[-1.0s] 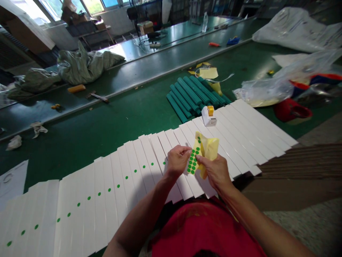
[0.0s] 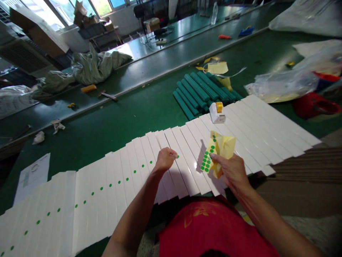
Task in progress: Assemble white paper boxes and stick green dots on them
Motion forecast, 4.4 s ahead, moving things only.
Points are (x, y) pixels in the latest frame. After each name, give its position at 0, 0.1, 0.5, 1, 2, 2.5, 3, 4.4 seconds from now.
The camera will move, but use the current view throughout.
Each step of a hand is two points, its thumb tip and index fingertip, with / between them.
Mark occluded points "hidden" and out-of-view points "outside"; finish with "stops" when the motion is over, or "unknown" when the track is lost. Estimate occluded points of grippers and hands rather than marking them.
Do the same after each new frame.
yellow sticker sheet: (218, 153) (217, 152) (216, 153) (213, 155) (221, 154) (220, 154) (226, 155) (234, 154)
green dot sticker: (177, 156) (178, 157) (174, 158) (170, 159) stops
green dot sticker: hidden hidden hidden hidden (188, 156) (179, 156) stops
left hand: (176, 156)/(178, 157) (176, 157)/(178, 158) (177, 154)/(178, 151) (199, 156)/(201, 156) (186, 155)/(188, 155) (203, 159)/(205, 159) unknown
right hand: (210, 154)/(215, 151) (209, 155)/(214, 152) (207, 156)/(212, 153) (206, 156)/(209, 155) (213, 156)/(217, 155) (213, 156)/(216, 154) (218, 156)/(222, 155) (227, 156)/(229, 155)

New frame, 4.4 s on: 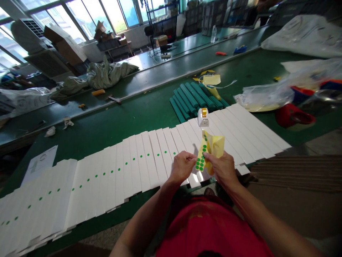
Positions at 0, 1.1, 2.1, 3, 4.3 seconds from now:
yellow sticker sheet: (211, 151) (223, 153) (268, 138) (272, 148) (248, 136)
left hand: (195, 159)/(196, 160) (186, 149)/(187, 151) (197, 184)/(199, 173) (227, 156)/(227, 154) unknown
right hand: (204, 153)/(208, 153) (216, 154)/(219, 153) (257, 140)/(262, 138) (263, 149)/(263, 147) (240, 134)/(242, 136)

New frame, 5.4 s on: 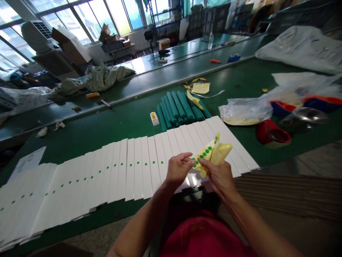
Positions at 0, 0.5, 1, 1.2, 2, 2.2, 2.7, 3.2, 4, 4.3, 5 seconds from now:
yellow sticker sheet: (212, 155) (210, 156) (217, 154) (216, 155) (209, 156) (209, 156) (206, 155) (208, 156) (219, 159) (218, 160) (214, 158)
left hand: (196, 162)/(193, 155) (192, 160)/(194, 164) (167, 156)/(169, 158) (167, 157)/(169, 160) (189, 162)/(190, 163) (189, 161)/(190, 166) (189, 164)/(189, 169) (191, 164)/(190, 168) (175, 150)/(174, 153) (175, 154)/(175, 156) (200, 161)/(197, 152)
right hand: (199, 158)/(202, 156) (198, 159)/(202, 157) (205, 156)/(211, 156) (204, 157)/(209, 156) (198, 157)/(202, 157) (198, 158)/(202, 158) (197, 158)/(201, 159) (198, 159)/(203, 159) (209, 160)/(213, 159) (208, 161)/(212, 160) (205, 158)/(207, 157)

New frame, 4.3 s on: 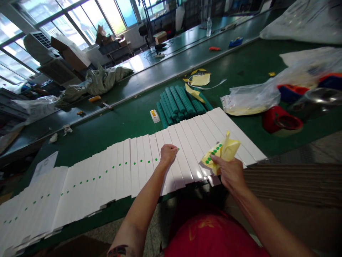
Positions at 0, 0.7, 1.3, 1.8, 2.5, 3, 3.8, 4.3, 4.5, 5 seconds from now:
yellow sticker sheet: (221, 153) (217, 151) (211, 161) (206, 168) (206, 164) (205, 165) (208, 158) (204, 157) stops
left hand: (178, 150)/(178, 152) (202, 156)/(199, 147) (191, 154)/(195, 148) (203, 153)/(207, 151) (200, 156)/(196, 148) (199, 151)/(196, 150) (203, 148)/(200, 147) (200, 147)/(197, 147) stops
right hand: (210, 155)/(215, 154) (206, 152)/(209, 151) (220, 149)/(219, 149) (213, 150)/(213, 151) (215, 146)/(216, 151) (217, 148)/(217, 148) (210, 149)/(209, 150) (207, 149)/(205, 149) (208, 144)/(205, 147) (208, 143)/(204, 146)

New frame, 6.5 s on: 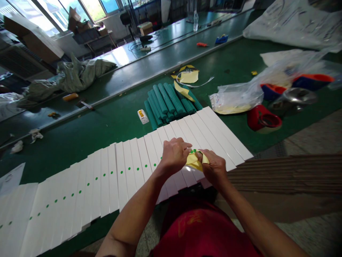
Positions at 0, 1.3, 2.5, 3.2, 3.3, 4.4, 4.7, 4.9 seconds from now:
yellow sticker sheet: (195, 160) (197, 167) (204, 167) (204, 166) (204, 166) (205, 165) (206, 167) (216, 173)
green dot sticker: hidden hidden hidden hidden hidden (200, 159) (195, 149) (188, 146)
left hand: (189, 148)/(193, 150) (195, 154)/(192, 158) (175, 149)/(176, 148) (198, 157)/(200, 158) (198, 157)/(200, 158) (199, 156)/(200, 160) (193, 149)/(193, 150) (187, 145)/(187, 146)
right hand: (200, 154)/(195, 155) (200, 158)/(199, 165) (212, 159)/(211, 165) (212, 159)/(205, 161) (211, 159)/(205, 161) (211, 158)/(206, 162) (214, 158)/(211, 162) (221, 162)/(222, 171)

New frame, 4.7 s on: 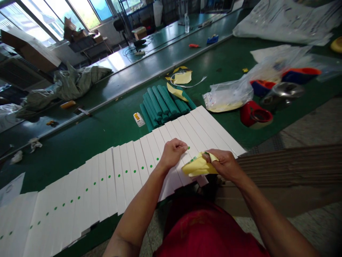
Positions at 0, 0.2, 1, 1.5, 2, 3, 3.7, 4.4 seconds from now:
yellow sticker sheet: (200, 165) (209, 170) (207, 166) (206, 164) (207, 163) (205, 168) (205, 171) (205, 173)
green dot sticker: (188, 148) (183, 145) (179, 146) hidden hidden hidden hidden hidden
left hand: (187, 148)/(187, 150) (182, 144)/(181, 146) (180, 146)/(180, 145) (196, 158)/(199, 161) (199, 157)/(199, 151) (191, 152)/(194, 151) (198, 152)/(199, 150) (199, 150)/(199, 154)
right hand: (206, 156)/(204, 160) (213, 160)/(216, 168) (211, 157)/(211, 163) (210, 155)/(208, 160) (210, 155)/(208, 159) (214, 149)/(212, 159) (207, 152)/(207, 159) (206, 151)/(207, 159)

